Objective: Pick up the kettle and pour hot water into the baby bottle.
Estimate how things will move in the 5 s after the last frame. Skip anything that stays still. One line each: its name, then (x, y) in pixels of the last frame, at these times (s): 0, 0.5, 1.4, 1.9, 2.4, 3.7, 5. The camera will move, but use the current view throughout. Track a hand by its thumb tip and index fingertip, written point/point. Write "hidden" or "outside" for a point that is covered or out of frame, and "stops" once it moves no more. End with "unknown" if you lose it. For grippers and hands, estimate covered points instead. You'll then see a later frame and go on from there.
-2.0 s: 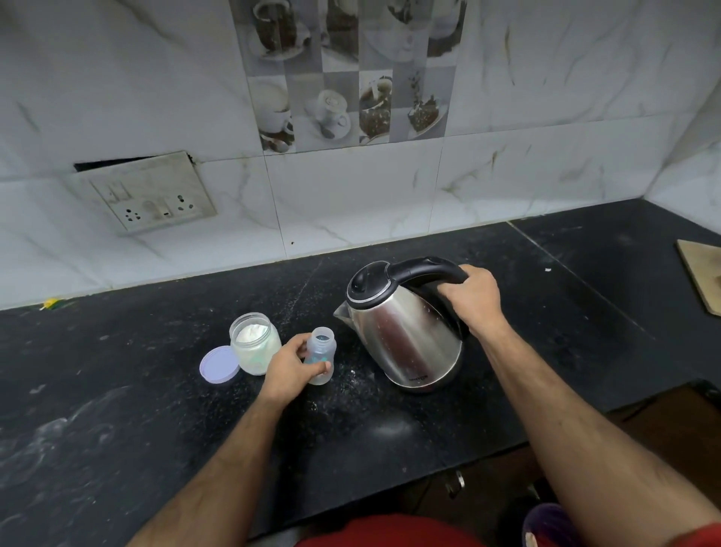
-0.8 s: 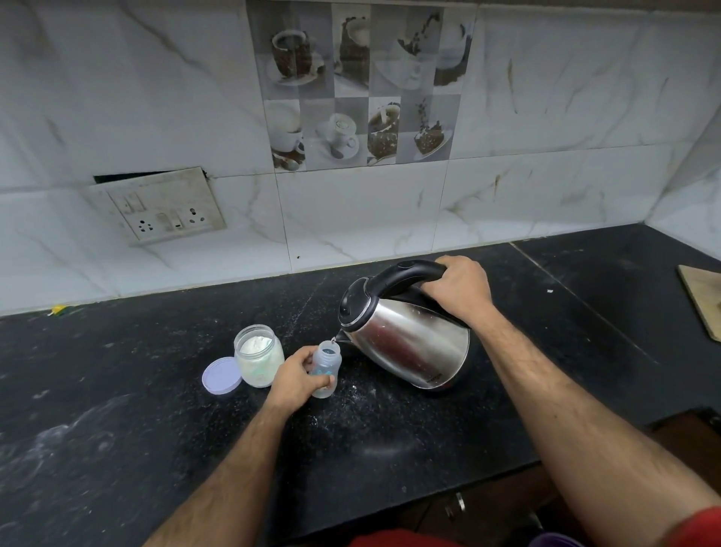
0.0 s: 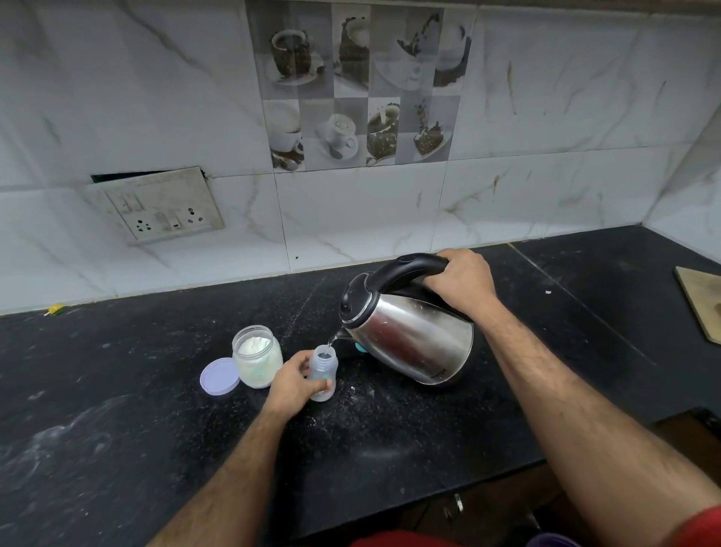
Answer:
steel electric kettle: (410, 327) (412, 323) (410, 317) (411, 316) (413, 315) (403, 327) (353, 247)
clear patterned baby bottle: (322, 374) (323, 374) (322, 371) (322, 372) (322, 372) (326, 369) (326, 353)
left hand: (329, 389)/(321, 361) (330, 389)/(321, 360) (330, 386)/(321, 359) (329, 387)/(320, 359) (329, 388)/(321, 359) (334, 386)/(326, 357) (333, 364)/(323, 342)
right hand: (422, 279)/(432, 279) (425, 275)/(438, 276) (422, 269)/(435, 270) (422, 268)/(436, 270) (423, 267)/(436, 269) (415, 281)/(428, 283) (390, 234)/(397, 226)

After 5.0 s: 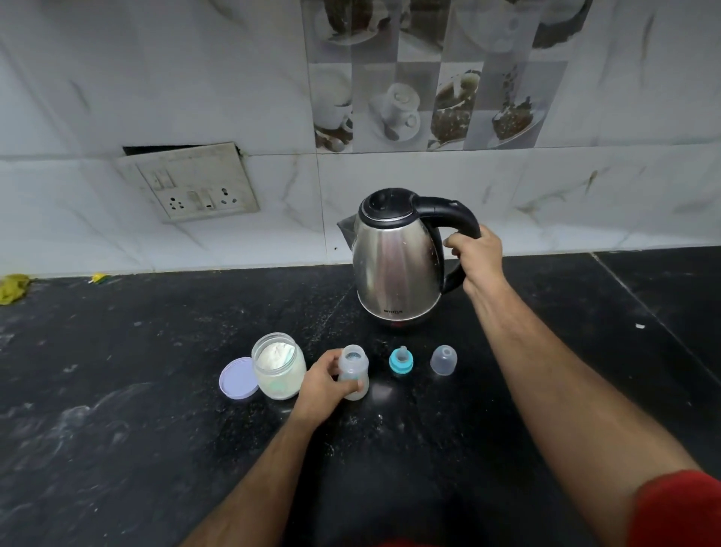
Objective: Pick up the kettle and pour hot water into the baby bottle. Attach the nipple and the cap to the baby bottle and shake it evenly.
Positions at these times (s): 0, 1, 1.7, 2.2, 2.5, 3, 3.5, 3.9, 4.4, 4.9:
steel electric kettle: (399, 259) (384, 277) stops
clear patterned baby bottle: (354, 373) (356, 356) (347, 382) (348, 398) (359, 413) (369, 423) (367, 429) stops
nipple with turquoise ring: (401, 360) (401, 360) (399, 357) (401, 363) (417, 370) (401, 388) (372, 401) stops
left hand: (360, 388)/(351, 359) (365, 369)/(355, 340) (355, 398)/(344, 366) (354, 415)/(345, 380) (366, 429)/(359, 393) (375, 443)/(368, 405) (375, 445)/(369, 408) stops
right hand: (447, 244)/(457, 237) (426, 276)/(425, 265) (398, 376)/(402, 338) (403, 370)/(406, 350) (412, 387)/(418, 363) (397, 408)/(398, 381) (368, 422)/(362, 392) (360, 418)/(367, 401) (367, 425)/(370, 401) (363, 427)/(377, 401)

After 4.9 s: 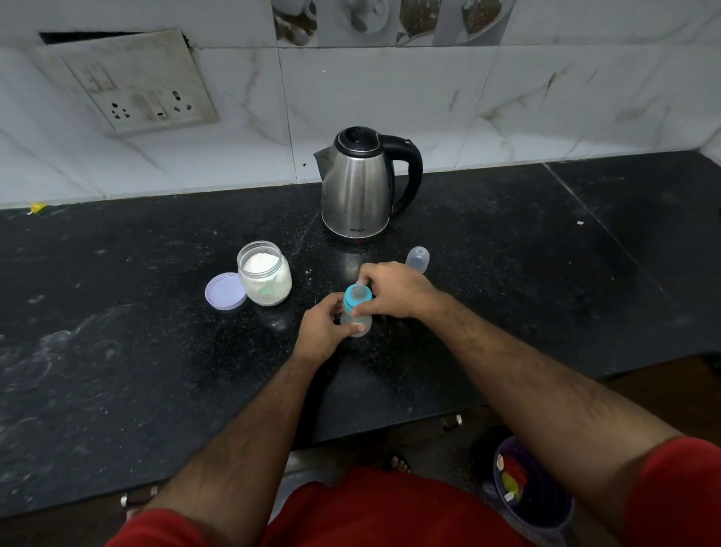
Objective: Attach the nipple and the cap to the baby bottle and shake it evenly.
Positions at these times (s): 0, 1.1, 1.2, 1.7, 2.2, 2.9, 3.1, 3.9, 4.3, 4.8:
right hand: (354, 311)/(364, 290) (353, 311)/(351, 276) (358, 312)/(344, 283) (359, 315)/(348, 290) (358, 315)/(347, 294) (350, 314)/(348, 296) (342, 308)/(354, 290) (344, 307)/(354, 288) (388, 285)/(391, 261) (414, 266)/(419, 239)

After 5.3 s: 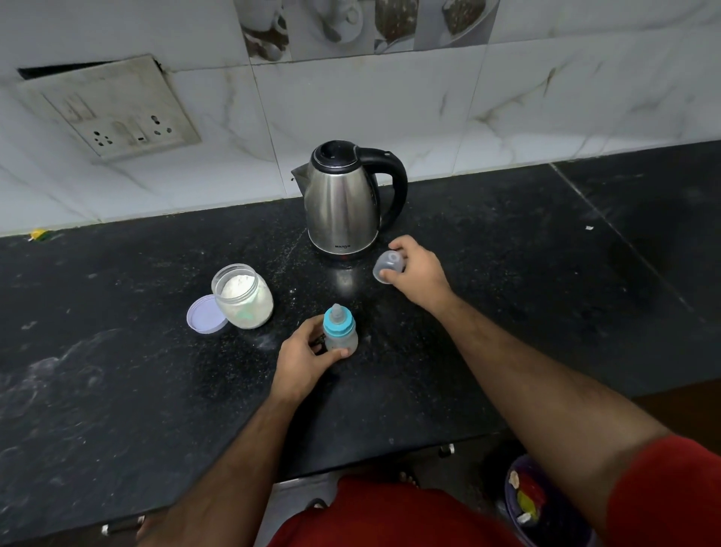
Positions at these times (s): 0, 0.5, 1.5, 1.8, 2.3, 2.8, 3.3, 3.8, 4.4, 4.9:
clear patterned baby bottle: (341, 338) (340, 340) (337, 341) (336, 344) (337, 342) (380, 370) (414, 369) (429, 354) (421, 404) (440, 346)
nipple with turquoise ring: (338, 319) (339, 322) (339, 324) (338, 326) (340, 322) (385, 338) (428, 325) (455, 309) (432, 342) (479, 305)
clear plastic bottle cap: (389, 266) (342, 304) (335, 315) (335, 315) (341, 310) (388, 322) (435, 310) (466, 296) (437, 327) (493, 294)
left hand: (349, 353)/(331, 316) (341, 355)/(330, 324) (335, 349)/(331, 327) (333, 355)/(331, 323) (304, 389)/(295, 359) (321, 424)/(293, 378) (321, 418)/(291, 376) stops
right hand: (382, 273)/(391, 248) (340, 315)/(339, 287) (337, 328)/(335, 298) (338, 331)/(334, 294) (331, 347)/(343, 310) (372, 370)/(388, 320) (416, 351)/(451, 285) (443, 334)/(476, 282) (428, 373)/(437, 306) (461, 327)/(487, 284)

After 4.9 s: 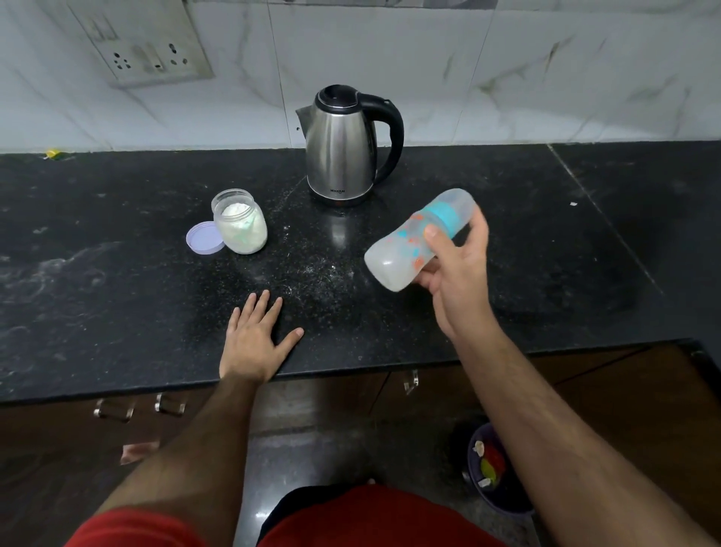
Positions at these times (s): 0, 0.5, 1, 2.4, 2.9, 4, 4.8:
clear patterned baby bottle: (406, 253) (372, 303) (387, 265) (389, 259) (373, 297) (371, 303) (386, 272)
nipple with turquoise ring: (443, 218) (390, 252) (418, 223) (421, 217) (390, 245) (384, 250) (413, 226)
clear plastic bottle cap: (455, 205) (395, 235) (428, 209) (431, 205) (396, 226) (389, 232) (421, 212)
right hand: (423, 230)/(454, 204) (379, 270)/(405, 221) (404, 240)/(424, 207) (407, 232)/(425, 202) (384, 264)/(400, 216) (378, 270)/(390, 221) (404, 243)/(417, 207)

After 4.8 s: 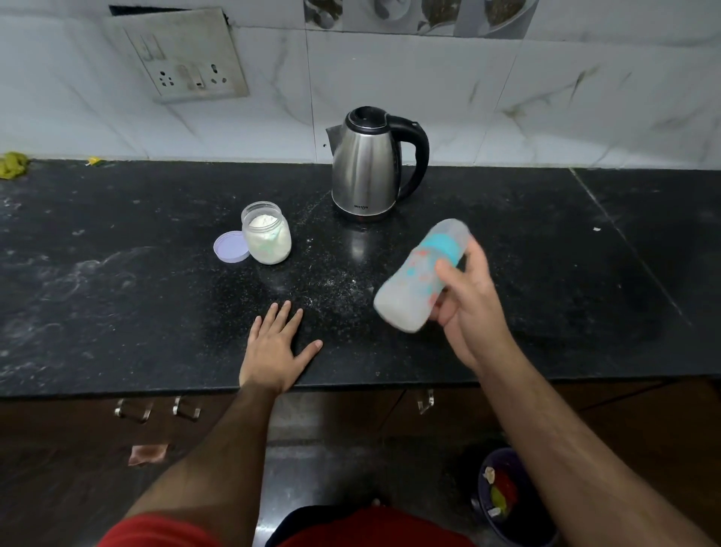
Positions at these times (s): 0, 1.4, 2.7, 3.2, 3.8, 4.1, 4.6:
clear patterned baby bottle: (413, 291) (412, 292) (400, 321) (415, 291) (400, 321) (398, 316) (407, 302)
nipple with turquoise ring: (442, 247) (440, 248) (416, 270) (445, 248) (417, 268) (417, 266) (431, 255)
clear plastic bottle cap: (451, 233) (449, 233) (422, 253) (455, 233) (422, 251) (424, 249) (438, 240)
right hand: (434, 264)/(445, 229) (431, 264)/(444, 228) (413, 293)/(422, 244) (431, 261)/(447, 229) (409, 288)/(422, 243) (409, 285)/(425, 242) (421, 272)/(436, 233)

